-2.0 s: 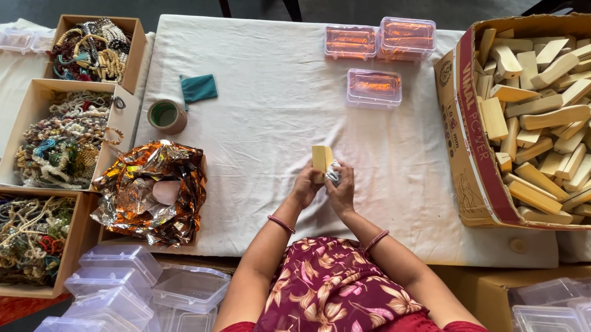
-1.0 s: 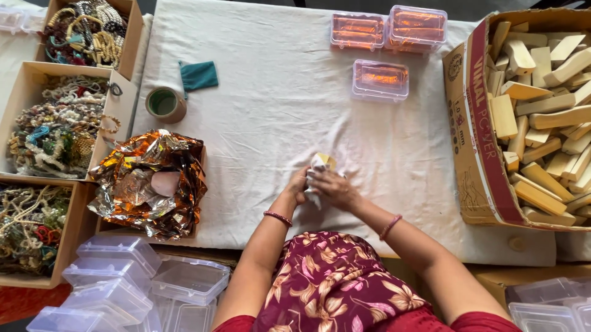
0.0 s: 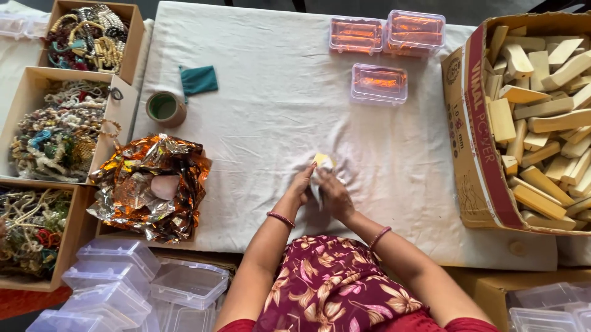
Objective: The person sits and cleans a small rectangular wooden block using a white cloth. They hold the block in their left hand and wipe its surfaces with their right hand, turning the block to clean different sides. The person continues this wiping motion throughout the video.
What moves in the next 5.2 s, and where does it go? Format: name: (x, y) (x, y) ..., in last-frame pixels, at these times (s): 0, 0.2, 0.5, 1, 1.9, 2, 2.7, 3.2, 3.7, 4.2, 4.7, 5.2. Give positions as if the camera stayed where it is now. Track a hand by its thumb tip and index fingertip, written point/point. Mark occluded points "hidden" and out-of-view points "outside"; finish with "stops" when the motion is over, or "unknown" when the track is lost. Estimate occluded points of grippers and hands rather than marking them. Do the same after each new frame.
white cloth: (323, 170) (330, 161) (319, 175) (320, 158) (328, 158) (322, 165) (317, 177) (332, 157) (324, 163) (346, 148) (334, 157) (323, 170)
small rectangular wooden block: (320, 162) (315, 172) (316, 162) (311, 175) (314, 172) (315, 163) (316, 162) (315, 168) (326, 165) (338, 161) (333, 154) (327, 148)
left hand: (314, 162)/(322, 166) (314, 163)/(321, 169) (314, 163)/(322, 169) (307, 163)/(319, 167) (310, 161)/(319, 166) (310, 160)/(319, 167) (307, 159)/(320, 166) (309, 158)/(320, 166) (308, 151)/(321, 149) (336, 162)/(338, 155) (319, 147)/(338, 150) (313, 151)/(328, 161)
right hand: (317, 186)/(313, 177) (329, 173)/(323, 164) (322, 179)/(314, 170) (319, 172)/(313, 166) (329, 168)/(321, 158) (326, 173)/(311, 168) (320, 187)/(310, 179) (335, 165)/(327, 152) (318, 175)/(323, 153) (354, 154)/(352, 141) (328, 171)/(326, 152) (320, 185)/(316, 170)

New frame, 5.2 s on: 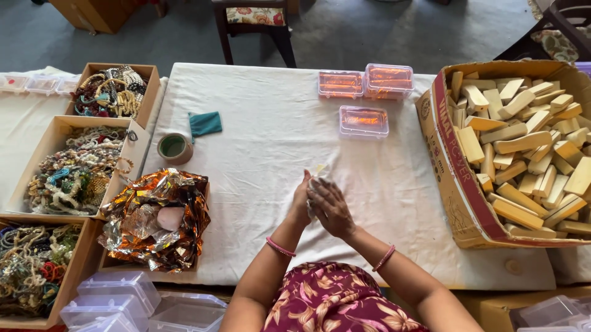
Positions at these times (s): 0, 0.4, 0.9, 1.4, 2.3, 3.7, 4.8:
white cloth: (315, 189) (315, 186) (327, 173) (342, 175) (318, 173) (328, 175) (317, 195)
small rectangular wooden block: (319, 172) (313, 170) (325, 178) (336, 186) (313, 168) (316, 192) (316, 168)
left hand: (306, 175)/(321, 184) (302, 169)/(314, 165) (311, 175)/(328, 175) (328, 184)/(327, 181) (288, 169)/(317, 165) (319, 178)/(328, 174) (309, 169)/(313, 163)
right hand: (313, 204)/(309, 190) (312, 200)/(306, 188) (315, 194)/(310, 184) (342, 176)/(348, 164) (310, 197)/(310, 180) (330, 182)/(332, 163) (312, 209)/(307, 203)

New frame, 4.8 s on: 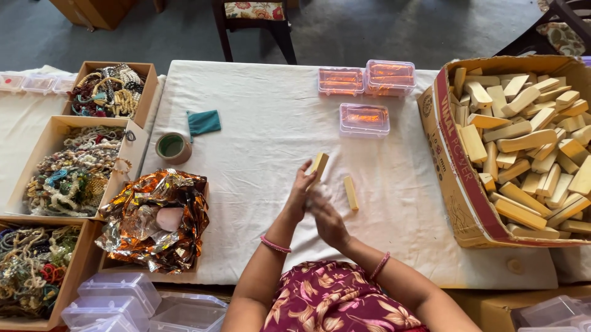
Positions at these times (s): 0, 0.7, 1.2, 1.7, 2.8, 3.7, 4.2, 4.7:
white cloth: (319, 196) (322, 181) (313, 175) (313, 186) (342, 187) (340, 187) (339, 187) (319, 188)
small rectangular wooden block: (318, 169) (325, 170) hidden hidden (328, 197) (324, 199) (306, 184) (311, 180)
small rectangular wooden block: (351, 193) (351, 193) (351, 193) (351, 193) (351, 193) (351, 193) (351, 193) (332, 173)
left hand: (310, 170)/(314, 163) (318, 181)/(327, 178) (310, 179)/(324, 183) (312, 183)/(321, 174) (327, 184)/(336, 181) (313, 179)/(330, 177) (305, 182)/(297, 172) (319, 179)/(328, 171)
right hand: (313, 211)/(308, 204) (324, 189)/(323, 175) (318, 185)/(314, 173) (312, 195)/(312, 183) (341, 165)/(338, 164) (325, 173)/(325, 162) (335, 195)/(327, 185) (315, 198)/(317, 178)

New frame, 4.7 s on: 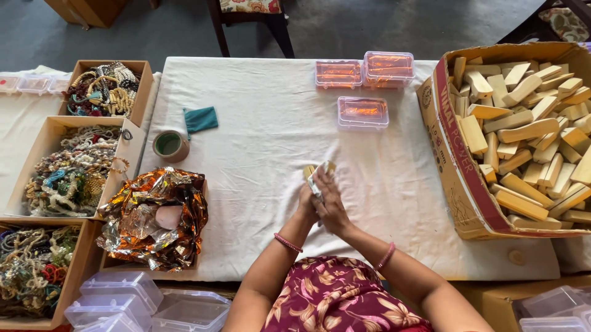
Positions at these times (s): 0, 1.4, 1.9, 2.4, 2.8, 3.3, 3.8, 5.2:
white cloth: (316, 184) (322, 192) (327, 200) (359, 165) (334, 190) (328, 182) (344, 185) (312, 184)
small rectangular wooden block: (328, 169) hidden (327, 177) (338, 188) (331, 194) (321, 201) (332, 189) (340, 181)
left hand: (315, 175)/(325, 167) (313, 170)/(331, 171) (319, 175)/(326, 171) (336, 192)/(336, 179) (317, 175)/(330, 172) (309, 177)/(327, 180) (320, 179)/(326, 177) (288, 168)/(317, 162)
right hand: (311, 194)/(313, 174) (319, 176)/(327, 161) (324, 193)/(328, 182) (358, 148)/(357, 150) (324, 187)/(327, 185) (319, 180)/(325, 170) (335, 182)/(339, 178) (310, 184)/(307, 171)

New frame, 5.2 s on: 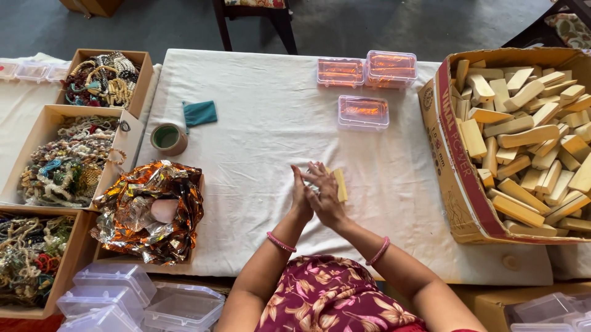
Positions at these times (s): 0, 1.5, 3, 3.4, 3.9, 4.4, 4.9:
white cloth: (312, 185) (318, 203) (344, 170) (336, 189) (320, 187) (308, 214) (317, 197)
small rectangular wooden block: hidden hidden (324, 196) (310, 191) (317, 203) (320, 179) (314, 210)
small rectangular wooden block: (340, 184) (340, 184) (340, 184) (325, 185) (330, 183) (335, 181) hidden
left hand: (289, 168)/(318, 163) (312, 187)/(327, 189) (319, 182)/(328, 183) (302, 178)/(315, 177) (314, 179)/(326, 169) (309, 180)/(329, 174) (313, 182)/(330, 180)
right hand: (309, 185)/(307, 171) (310, 206)/(311, 191) (337, 169)/(348, 159) (324, 190)/(328, 182) (308, 187)/(314, 159) (313, 176)/(319, 151) (302, 200)/(301, 176)

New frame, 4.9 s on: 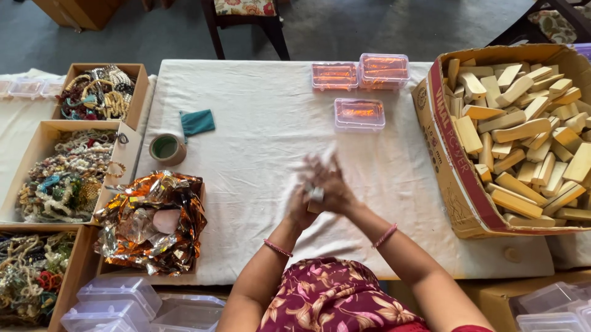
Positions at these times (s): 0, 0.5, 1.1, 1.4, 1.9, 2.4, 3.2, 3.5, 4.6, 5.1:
white cloth: (316, 193) (312, 201) (324, 190) (325, 188) (342, 186) (331, 187) (315, 208) (318, 194) (324, 188) (314, 206)
small rectangular wooden block: (314, 206) (315, 208) (316, 211) (316, 210) (312, 194) (314, 187) (319, 177) (317, 180) (313, 193) (301, 182)
small rectangular wooden block: hidden hidden (320, 208) (321, 209) (319, 190) (321, 184) (324, 179) (322, 183) (315, 196) (302, 182)
left hand: (311, 178)/(328, 176) (307, 185)/(325, 188) (313, 189)/(325, 194) (314, 192)/(326, 195) (313, 187)/(320, 190) (313, 182)/(317, 173) (303, 177)/(319, 174) (316, 179)/(331, 176) (317, 209)/(309, 186) (303, 177)/(293, 169)
right hand: (301, 197)/(299, 173) (303, 204)/(303, 180) (314, 191)/(321, 169) (316, 192)/(321, 169) (335, 185)/(337, 178) (320, 187)/(326, 176) (305, 212)/(306, 194) (306, 190)/(304, 174) (325, 192)/(326, 177) (312, 196)/(308, 184)

